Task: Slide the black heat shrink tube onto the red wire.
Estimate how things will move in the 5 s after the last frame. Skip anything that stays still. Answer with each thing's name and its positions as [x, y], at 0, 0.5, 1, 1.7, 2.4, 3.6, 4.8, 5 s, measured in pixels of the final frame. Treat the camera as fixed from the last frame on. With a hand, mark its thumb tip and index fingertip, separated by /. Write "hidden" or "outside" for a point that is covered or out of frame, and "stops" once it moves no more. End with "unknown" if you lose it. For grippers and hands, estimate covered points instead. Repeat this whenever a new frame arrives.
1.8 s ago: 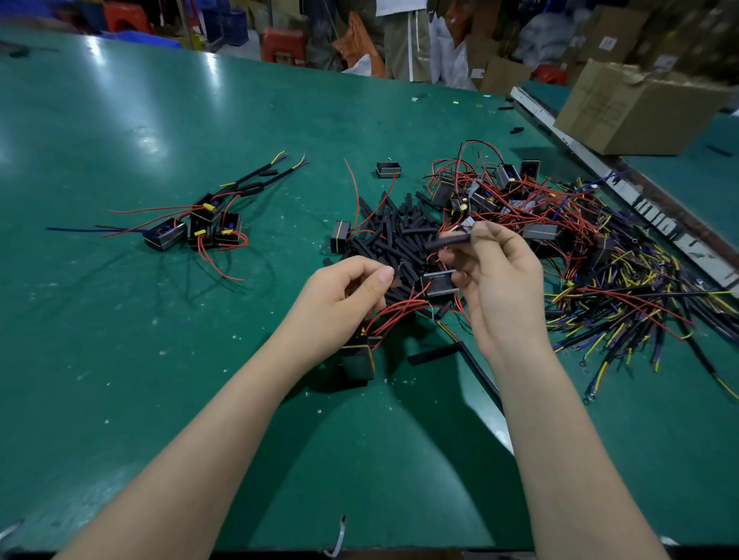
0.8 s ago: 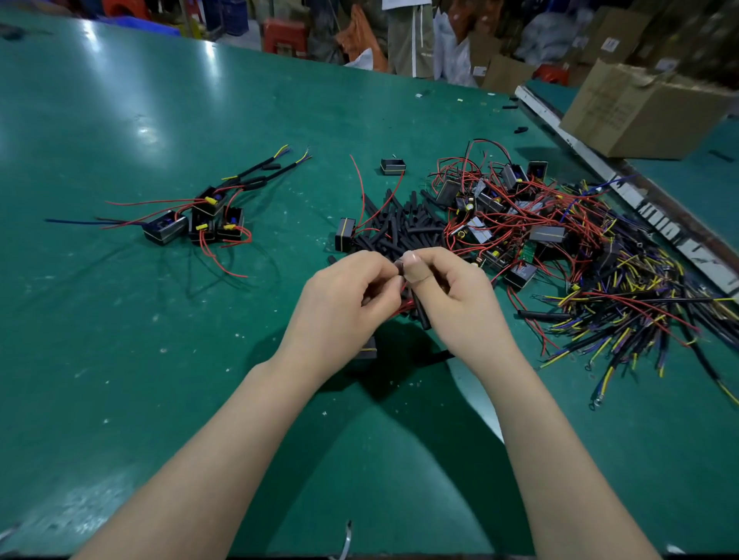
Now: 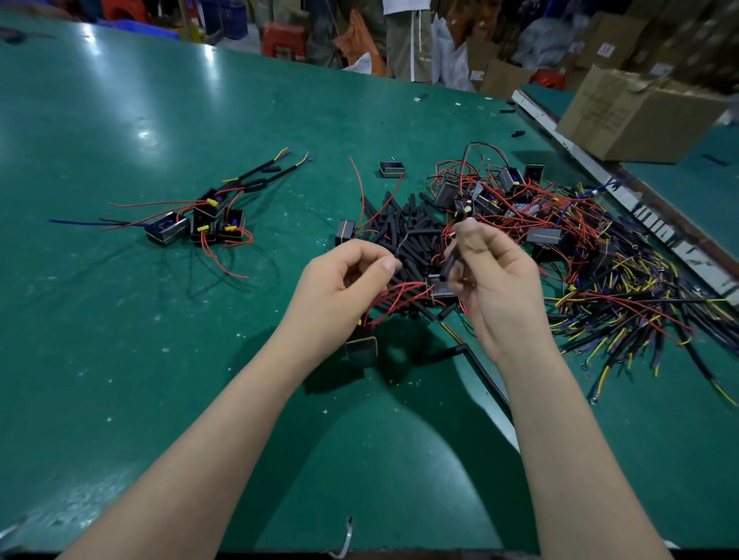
black box modules with red wires: [361, 349] [376, 364] [377, 365] [376, 364] [376, 358] [366, 381] [358, 346] [357, 349]
black heat shrink tube: [450, 261] [463, 253] [453, 251] [450, 253] hidden [385, 307] [378, 282] [373, 290]
left hand: [392, 259]/[397, 271] [418, 287]/[424, 293] [418, 287]/[423, 295] [416, 286]/[422, 294] [416, 291]/[402, 273] [393, 274]/[393, 279] [384, 247]/[392, 249] [382, 255]/[386, 262]
right hand: [460, 226]/[455, 231] [489, 219]/[484, 219] [486, 218]/[487, 219] [483, 215]/[486, 218] [434, 234]/[441, 224] [375, 337]/[385, 284] [358, 314]/[374, 323] [358, 316]/[374, 326]

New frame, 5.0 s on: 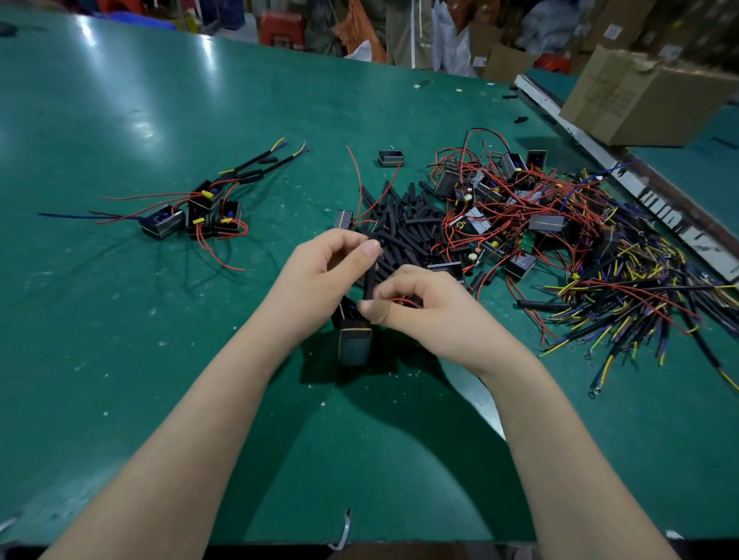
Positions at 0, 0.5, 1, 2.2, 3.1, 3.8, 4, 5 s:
black box modules with red wires: [354, 341] [354, 354] [359, 351] [344, 366] [336, 367] [329, 359] [327, 357] [320, 357]
black heat shrink tube: [369, 281] hidden hidden [357, 315] [362, 311] [365, 299] stops
left hand: [379, 245]/[383, 252] [398, 271]/[398, 276] [402, 266]/[404, 273] [393, 268]/[387, 279] [403, 274]/[408, 290] [398, 270]/[405, 287] [404, 264]/[407, 284] [411, 282]/[399, 292]
right hand: [354, 307]/[370, 317] [397, 255]/[390, 257] [410, 240]/[405, 245] [404, 257]/[400, 251] [406, 253]/[392, 256] [424, 236]/[424, 228] [409, 253]/[404, 227] [412, 261]/[412, 274]

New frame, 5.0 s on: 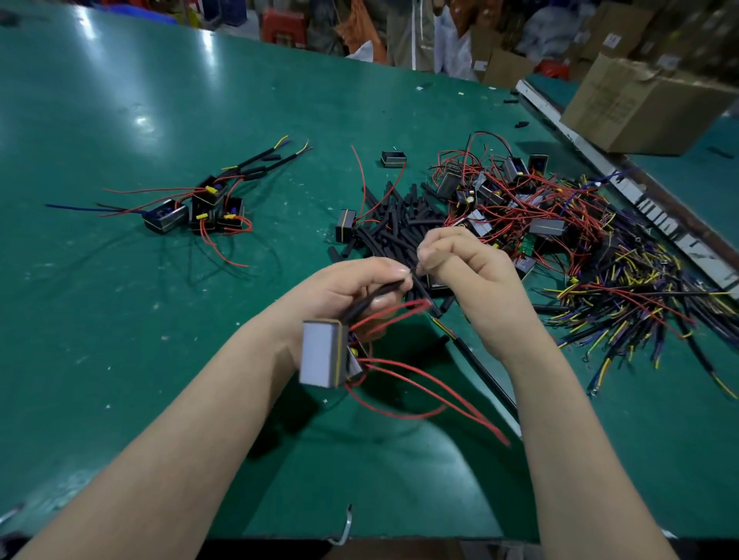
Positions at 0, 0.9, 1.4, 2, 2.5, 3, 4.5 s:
black box modules with red wires: [324, 353] [301, 325] [300, 320] [332, 355] [322, 343] [312, 332] [299, 406]
black heat shrink tube: [369, 299] [349, 281] [365, 287] [360, 296] [356, 288] [352, 281] [329, 345]
left hand: [415, 282]/[404, 291] [405, 260]/[393, 269] [413, 285]/[401, 290] [392, 269]/[396, 285] unknown
right hand: [416, 261]/[416, 274] [415, 251]/[416, 232] [408, 269]/[410, 262] [415, 255]/[408, 268] unknown

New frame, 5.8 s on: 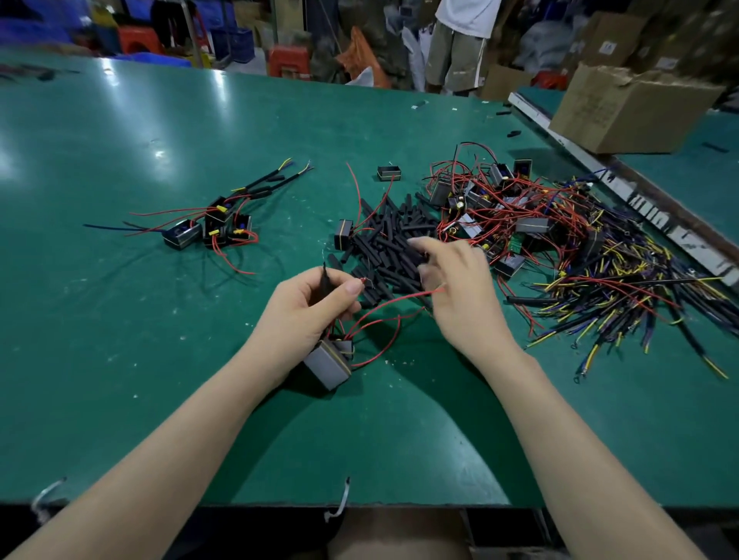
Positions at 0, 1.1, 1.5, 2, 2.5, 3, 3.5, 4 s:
black box modules with red wires: [328, 363] [353, 371] [352, 375] [346, 381] [352, 391] [344, 379] [368, 372] [367, 365]
black heat shrink tube: [324, 289] [325, 297] [327, 297] [334, 300] [335, 317] [330, 309] [349, 316] [349, 313]
black heat shrink tube: hidden [396, 285] [397, 288] [406, 272] [401, 277] [394, 292] [393, 296] [374, 312]
left hand: [358, 284]/[359, 292] [359, 283]/[359, 289] [362, 288]/[361, 292] [374, 301]/[371, 303] [382, 335]/[375, 305] [367, 339]/[355, 309] [372, 386]/[363, 332] [370, 374]/[373, 325]
right hand: [431, 267]/[413, 244] [385, 283]/[403, 265] [382, 288]/[402, 270] [392, 276]/[422, 250] [389, 285]/[403, 245] [379, 303]/[400, 247] [380, 307]/[407, 255] [366, 336]/[371, 299]

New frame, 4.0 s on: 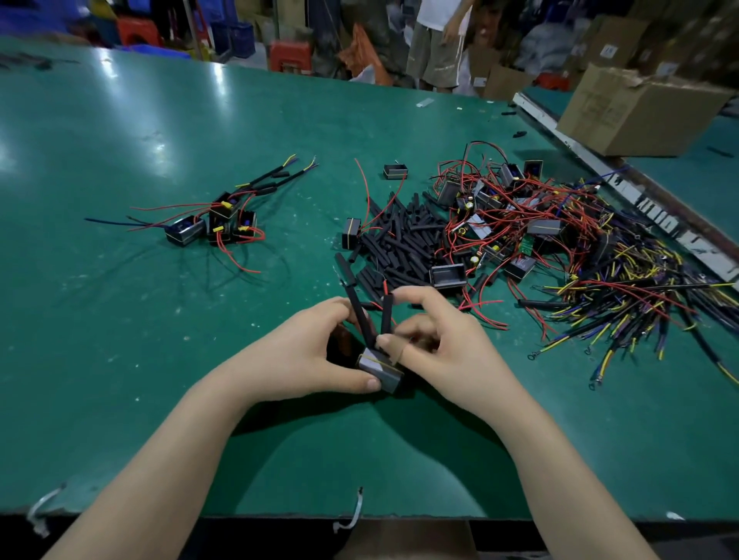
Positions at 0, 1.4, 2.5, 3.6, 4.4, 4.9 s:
black box modules with red wires: [379, 369] [344, 382] [329, 408] [318, 405] [331, 400] [318, 395]
black heat shrink tube: [360, 315] [363, 307] [369, 323] [354, 340] [368, 318] [354, 314]
black heat shrink tube: [387, 315] [363, 342] [355, 363] [337, 365] [335, 358] [333, 353]
left hand: [382, 379]/[385, 328] [383, 302]/[390, 326] [402, 333]/[389, 353] [391, 321]/[392, 345] [391, 326]/[386, 346] [383, 308]/[386, 332]
right hand: [377, 339]/[384, 301] [438, 271]/[436, 259] [389, 333]/[389, 314] [401, 303]/[393, 283] [415, 324]/[410, 339] [407, 302]/[403, 286]

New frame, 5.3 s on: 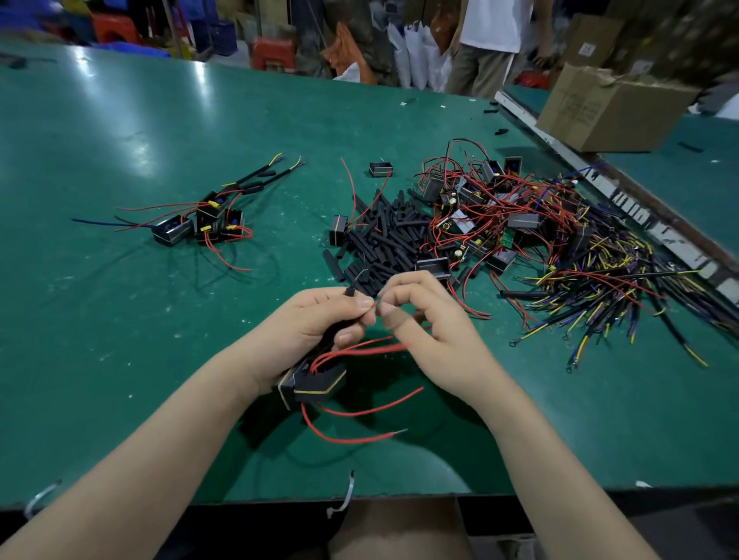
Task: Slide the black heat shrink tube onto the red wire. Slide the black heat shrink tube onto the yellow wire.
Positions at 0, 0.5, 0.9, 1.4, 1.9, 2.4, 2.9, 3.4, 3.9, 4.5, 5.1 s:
black box modules with red wires: [312, 384] [315, 377] [332, 388] [331, 384] [334, 390] [330, 377] [332, 377] [331, 376] [326, 379] [329, 373] [331, 371]
black heat shrink tube: [342, 312] [332, 303] [354, 316] [353, 310] [358, 310] [340, 298] [340, 298] [335, 298] [336, 299] [336, 295] [332, 292]
black heat shrink tube: [324, 343] [322, 339] [342, 351] hidden hidden hidden hidden hidden hidden hidden hidden
black sleeved cable with yellow wire: hidden [499, 375] [491, 366] [462, 240] [457, 245] [454, 227] [462, 225] [451, 248] [440, 242] [454, 245] [441, 240]
left hand: [369, 303]/[371, 325] [361, 286]/[366, 310] [384, 305]/[384, 328] [381, 302]/[384, 327] [390, 311]/[395, 327] [372, 298]/[376, 311] [374, 299]/[385, 302] [377, 296]/[376, 300] [378, 302]/[377, 313] [375, 296]/[380, 310] [365, 287]/[369, 301]
right hand: [380, 308]/[378, 315] [438, 288]/[443, 291] [459, 331]/[475, 346] [462, 221]/[461, 212] [448, 236]/[474, 228] [416, 255]/[414, 248] [443, 237]/[436, 224] [459, 231]/[449, 239] [393, 274]/[387, 276] [412, 259]/[408, 261] [391, 291]/[402, 274]

